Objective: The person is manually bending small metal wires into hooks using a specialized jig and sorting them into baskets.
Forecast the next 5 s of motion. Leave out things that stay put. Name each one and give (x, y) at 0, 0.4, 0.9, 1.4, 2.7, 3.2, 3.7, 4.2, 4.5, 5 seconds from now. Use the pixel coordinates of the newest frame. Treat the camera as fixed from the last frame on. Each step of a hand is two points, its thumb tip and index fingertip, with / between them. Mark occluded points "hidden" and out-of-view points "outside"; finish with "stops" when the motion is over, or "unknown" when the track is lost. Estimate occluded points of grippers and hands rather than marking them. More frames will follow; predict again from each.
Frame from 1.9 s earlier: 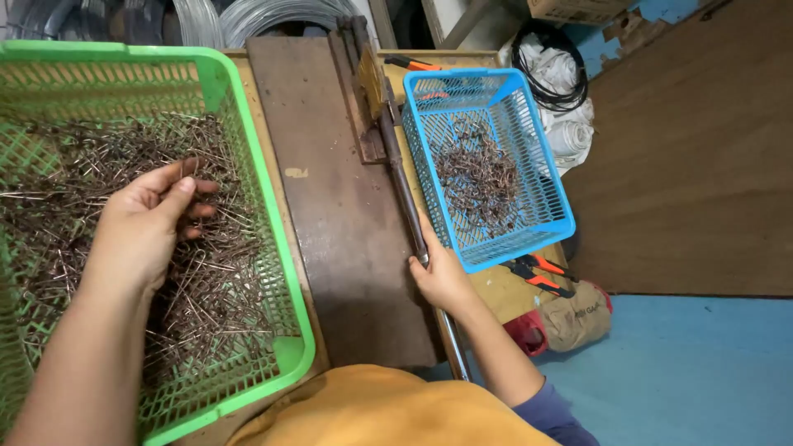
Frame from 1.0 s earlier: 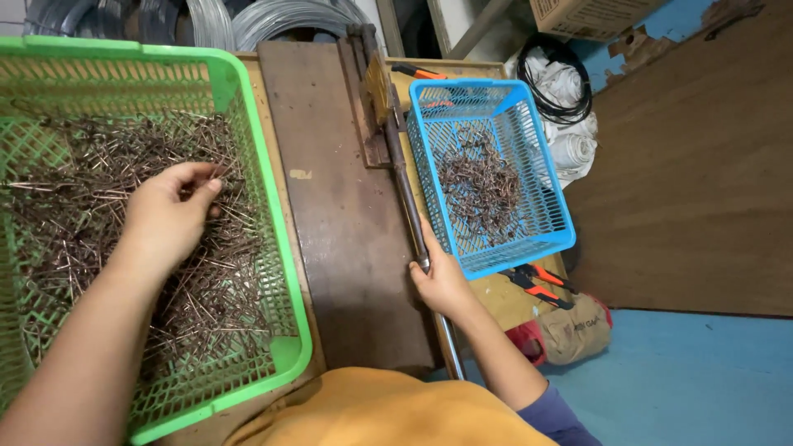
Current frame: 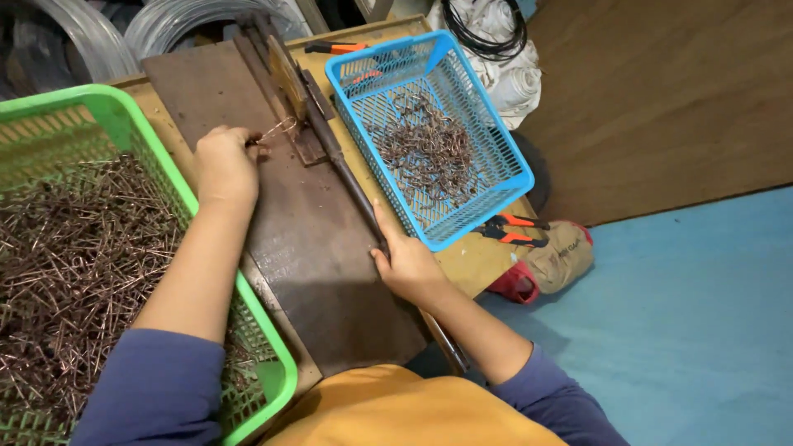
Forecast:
long metal jig lever: (367, 208) (384, 184) (398, 140) (391, 147) (372, 204) (368, 203) (367, 203) (368, 205) (368, 210) (370, 212)
bent copper wire piece: (276, 130) (279, 123) (280, 110) (287, 110) (303, 113) stops
left hand: (261, 152)/(259, 141) (264, 149)/(262, 135) (257, 128)/(260, 116) (280, 130)/(278, 113) (295, 127)/(289, 114) (347, 139)/(328, 111) (433, 205)/(429, 158) (436, 213)/(435, 167) (433, 209)/(435, 172) (430, 206)/(430, 178)
right hand: (376, 257)/(378, 205) (403, 242)/(388, 177) (425, 195)/(406, 125) (422, 201)/(401, 134) (394, 256)/(379, 199) (390, 258)/(377, 204) (376, 263)/(391, 223) (383, 256)/(396, 260) (384, 255)/(394, 260) (388, 262)/(391, 237)

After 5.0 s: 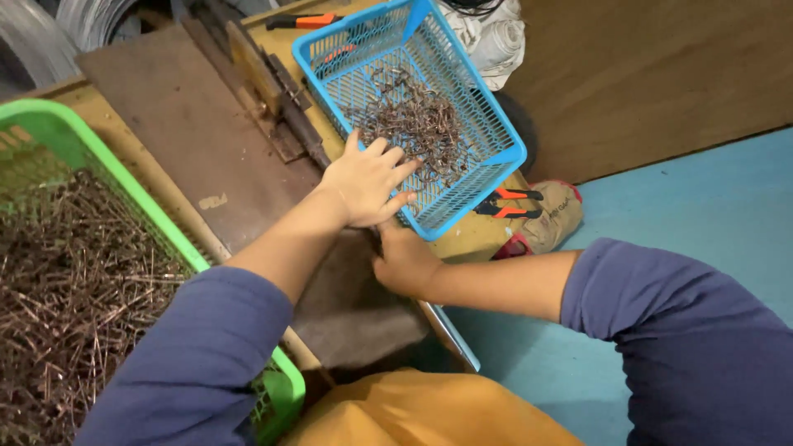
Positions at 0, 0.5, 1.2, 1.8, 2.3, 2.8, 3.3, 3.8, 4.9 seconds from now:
long metal jig lever: (351, 204) (348, 203) (348, 202) (346, 197) (342, 202) (366, 171) (362, 151) (342, 189) (343, 189)
bent copper wire piece: (261, 111) (261, 111) (261, 111) (253, 111) (247, 110) (258, 116) (259, 136) (228, 139) hidden
left hand: (415, 195)/(411, 163) (408, 190)/(405, 163) (405, 187)/(408, 153) (315, 145)/(309, 124) (242, 120)/(232, 117) (246, 121)/(237, 119) (241, 137)/(238, 135) (195, 145)/(190, 144) (156, 235)/(113, 189)
right hand: (375, 260)/(375, 232) (369, 255)/(376, 241) (374, 258)/(384, 260) (362, 248)/(368, 198) (365, 266)/(349, 202) (403, 235)/(366, 152) (404, 221)/(366, 132) (365, 244)/(365, 184) (369, 244)/(360, 192)

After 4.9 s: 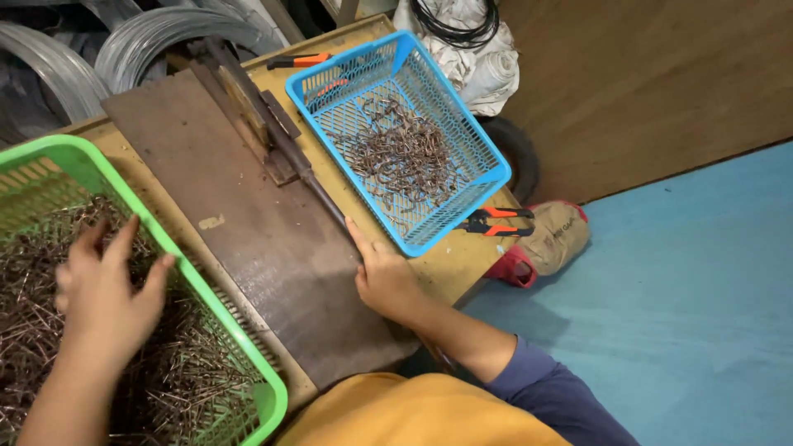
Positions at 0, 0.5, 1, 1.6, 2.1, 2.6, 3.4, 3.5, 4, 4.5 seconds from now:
left hand: (168, 260)/(135, 221) (201, 314)/(151, 283) (197, 310)/(155, 273) (196, 310)/(156, 278) (165, 335)/(114, 292) (172, 317)/(87, 283) (137, 330)/(85, 302) (118, 335)/(68, 308) (94, 348)/(57, 318) (101, 350)/(70, 325)

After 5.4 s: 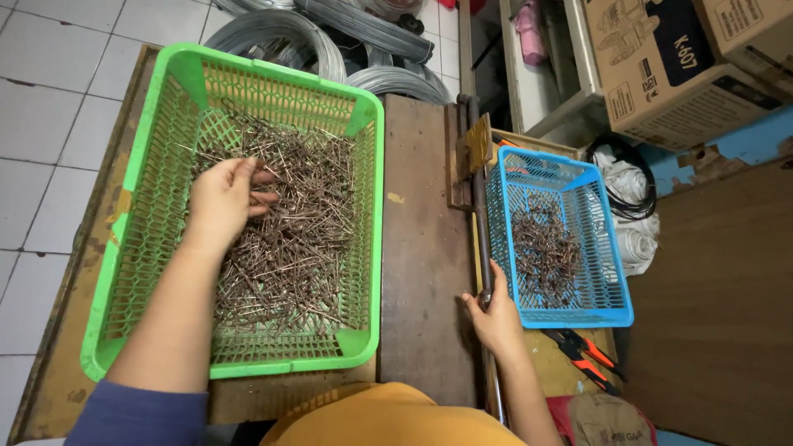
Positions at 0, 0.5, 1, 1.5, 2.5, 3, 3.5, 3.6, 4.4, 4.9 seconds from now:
long metal jig lever: (483, 248) (483, 248) (483, 248) (483, 248) (526, 253) (541, 249) (542, 247) (541, 247) (510, 261) (513, 260)
bent copper wire piece: (258, 173) (254, 172) (268, 180) (269, 211) (430, 183) (445, 171) (448, 171) (446, 171) (457, 176) (461, 177)
left hand: (246, 160)/(257, 161) (257, 174)/(250, 146) (277, 186)/(268, 168) (262, 219)/(264, 211) (425, 177)/(421, 176) (431, 167)/(425, 165) (430, 167)/(427, 172) (428, 166)/(425, 171) (451, 173)/(445, 173) (459, 175)/(452, 173)
right hand: (467, 300)/(492, 264) (467, 299)/(493, 264) (467, 299)/(492, 263) (466, 300)/(492, 263) (524, 305)/(531, 252) (542, 301)/(544, 250) (540, 303)/(547, 244) (541, 302)/(547, 243) (508, 319)/(513, 270) (509, 320)/(514, 270)

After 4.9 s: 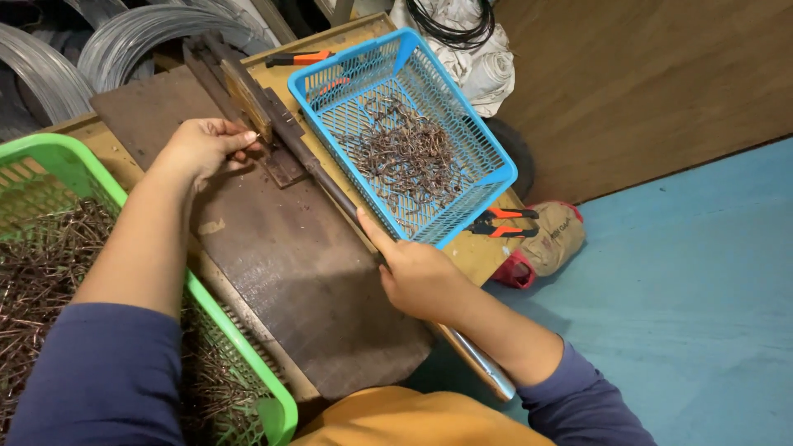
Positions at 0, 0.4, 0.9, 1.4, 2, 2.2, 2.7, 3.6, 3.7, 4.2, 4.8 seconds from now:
left hand: (254, 134)/(249, 135) (256, 132)/(250, 134) (260, 133)/(254, 135) (413, 216)/(411, 152) (413, 212)/(403, 163) (412, 212)/(402, 164) (411, 212)/(401, 167) (402, 208)/(400, 172) stops
right hand: (386, 272)/(364, 217) (383, 276)/(362, 218) (384, 276)/(361, 217) (380, 274)/(380, 233) (368, 277)/(376, 236) (370, 268)/(375, 237) (365, 270)/(374, 242) (364, 265)/(370, 247) (367, 266)/(372, 249) (372, 267)/(378, 248) (370, 272)/(379, 262)

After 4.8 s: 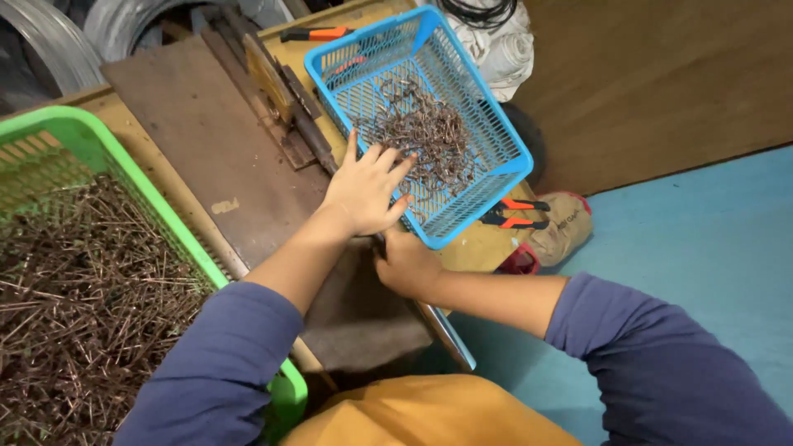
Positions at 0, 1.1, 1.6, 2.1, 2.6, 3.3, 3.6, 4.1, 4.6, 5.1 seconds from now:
long metal jig lever: (356, 208) (357, 207) (377, 201) (384, 131) (380, 174) (360, 211) (350, 207) stops
bent copper wire piece: (275, 116) (272, 116) (278, 122) (301, 131) (223, 125) (237, 207) hidden hidden hidden hidden
left hand: (409, 198)/(411, 156) (277, 131)/(264, 126) (272, 127)/(266, 127) (281, 130)/(273, 125) (191, 147)/(189, 139) (214, 209)/(201, 215) (253, 123)/(244, 117) (243, 279)/(167, 225) (210, 281)/(131, 261) (175, 297)/(118, 262)
right hand: (377, 259)/(385, 249) (376, 258)/(370, 206) (391, 259)/(381, 189) (418, 198)/(384, 118) (409, 231)/(387, 154) (377, 255)/(374, 207) (372, 258)/(371, 209) (365, 263)/(363, 207) (374, 257)/(365, 203) (370, 256)/(362, 202)

